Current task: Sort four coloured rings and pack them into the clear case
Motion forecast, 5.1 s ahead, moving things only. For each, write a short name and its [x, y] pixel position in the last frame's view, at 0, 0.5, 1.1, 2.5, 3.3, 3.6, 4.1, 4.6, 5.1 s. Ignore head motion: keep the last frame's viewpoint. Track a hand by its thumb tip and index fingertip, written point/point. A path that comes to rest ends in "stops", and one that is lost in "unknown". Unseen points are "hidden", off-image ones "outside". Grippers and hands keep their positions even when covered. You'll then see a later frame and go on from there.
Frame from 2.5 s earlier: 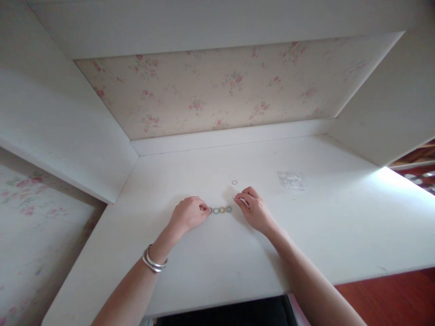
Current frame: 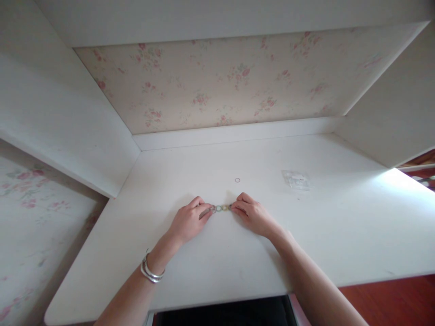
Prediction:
clear plastic compartment case: [295, 180] [295, 180] [295, 180] hidden [196, 199] [188, 201] [192, 203] [195, 202] [189, 193]
clear plastic lid: [295, 178] [295, 178] [295, 178] hidden [197, 196] [190, 197] [194, 200] [198, 200] [250, 186]
thin grey ring: [237, 180] [237, 180] [232, 201] [231, 206] stops
left hand: [211, 212]/[214, 208] [201, 207]/[204, 206] [201, 207]/[204, 207] [198, 205]/[202, 205] [206, 212]/[192, 184] [195, 206]/[188, 184] [201, 209]/[194, 187] [205, 211]/[197, 189] [196, 201]/[184, 181]
right hand: [236, 208]/[232, 211] [241, 189]/[237, 183] [236, 201]/[232, 202] [288, 179]/[294, 170] [202, 198]/[202, 185] [194, 203]/[191, 189] [200, 202]/[196, 190] [207, 202]/[201, 189] [252, 180]/[249, 178]

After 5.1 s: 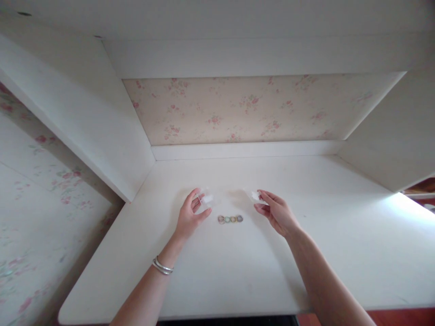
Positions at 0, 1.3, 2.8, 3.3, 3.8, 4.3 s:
clear plastic compartment case: [204, 201] [227, 201] stops
clear plastic lid: [259, 198] [278, 204] stops
left hand: [209, 208]/[199, 190] [226, 212]/[223, 192] [219, 222]/[223, 220] [221, 222]/[225, 219] stops
right hand: [262, 193]/[258, 191] [261, 206]/[256, 204] [231, 202]/[228, 202] [232, 202]/[230, 203] [240, 204]/[237, 204] [238, 208]/[233, 210]

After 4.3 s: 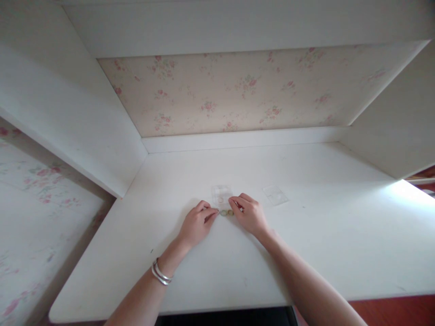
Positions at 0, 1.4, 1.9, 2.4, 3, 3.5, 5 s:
pink ring: [217, 212] [218, 213] [218, 212] [215, 208] [220, 201] stops
left hand: [216, 213]/[221, 213] [215, 214]/[219, 212] [215, 215]/[219, 215] [214, 207]/[217, 208] [217, 199]/[220, 199] [217, 217]/[218, 216] [216, 207]/[218, 208]
right hand: [233, 202]/[228, 203] [227, 204]/[224, 202] [228, 199]/[226, 197] [224, 211]/[221, 210] [221, 218]/[217, 219] [227, 202]/[224, 200] [227, 217]/[224, 220]

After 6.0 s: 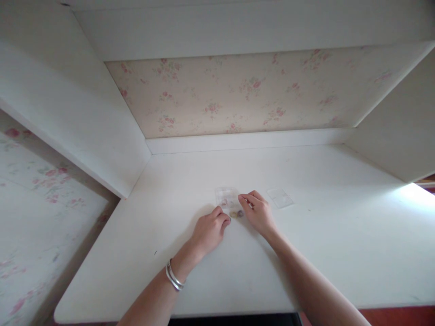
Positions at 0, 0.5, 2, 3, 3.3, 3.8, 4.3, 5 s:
green ring: [229, 216] [229, 208] [232, 202] stops
yellow ring: [234, 215] [234, 215] [235, 214] [221, 191] [226, 199] [236, 214] [230, 207] [221, 196]
left hand: [228, 221]/[229, 224] [227, 208]/[229, 210] [234, 220]/[238, 217] [222, 190]/[223, 191] [220, 193]/[222, 193] [233, 219]/[236, 216] [231, 220]/[234, 221] [222, 196]/[222, 197]
right hand: [242, 198]/[238, 199] [240, 205]/[237, 208] [243, 197]/[239, 198] [237, 218]/[235, 220] [237, 216]/[234, 220] [240, 201]/[236, 202] [230, 189]/[227, 188] [236, 221]/[233, 223]

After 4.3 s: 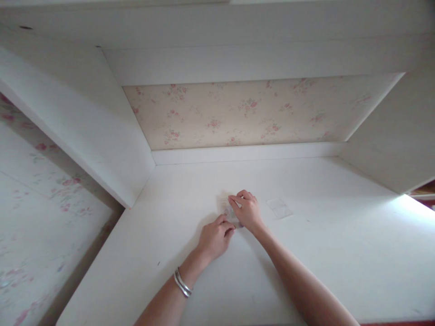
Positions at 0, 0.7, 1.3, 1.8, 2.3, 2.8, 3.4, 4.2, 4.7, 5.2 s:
yellow ring: [230, 216] [222, 206] stops
dark grey ring: [241, 225] [241, 225] [241, 225] [241, 225] [241, 225] [241, 225] [241, 225] [241, 224] [235, 206] [234, 203]
left hand: [232, 229]/[235, 231] [224, 205]/[224, 206] [223, 210]/[225, 211] [232, 232]/[234, 233] [232, 228]/[232, 232] [224, 200]/[225, 203] [237, 225]/[239, 227] [240, 228]/[243, 229] [235, 208]/[237, 208] [229, 205]/[232, 204]
right hand: [231, 199]/[228, 198] [237, 230]/[235, 232] [239, 222]/[236, 225] [230, 201]/[227, 201] [249, 219]/[245, 219] [246, 226]/[242, 227] [249, 219]/[243, 218] [246, 207]/[242, 207] [245, 229]/[239, 226] [248, 226]/[243, 229]

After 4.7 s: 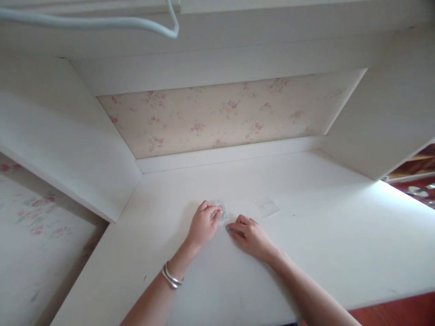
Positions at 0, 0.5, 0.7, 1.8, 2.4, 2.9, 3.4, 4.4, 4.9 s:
dark grey ring: [221, 209] [220, 206] [229, 228] [230, 229] [222, 209] stops
left hand: [221, 211]/[223, 211] [215, 209]/[219, 207] [222, 225]/[227, 223] [230, 232]/[233, 234] [222, 210]/[223, 211] [218, 207]/[221, 209] [230, 235]/[233, 237] [232, 236]/[231, 237] [221, 208]/[221, 211]
right hand: [233, 232]/[227, 229] [235, 228]/[230, 232] [234, 223]/[230, 224] [236, 216]/[233, 217] [232, 235]/[227, 231] [233, 230]/[229, 233] [227, 204]/[223, 203] [266, 196]/[262, 197] [266, 196]/[261, 198]

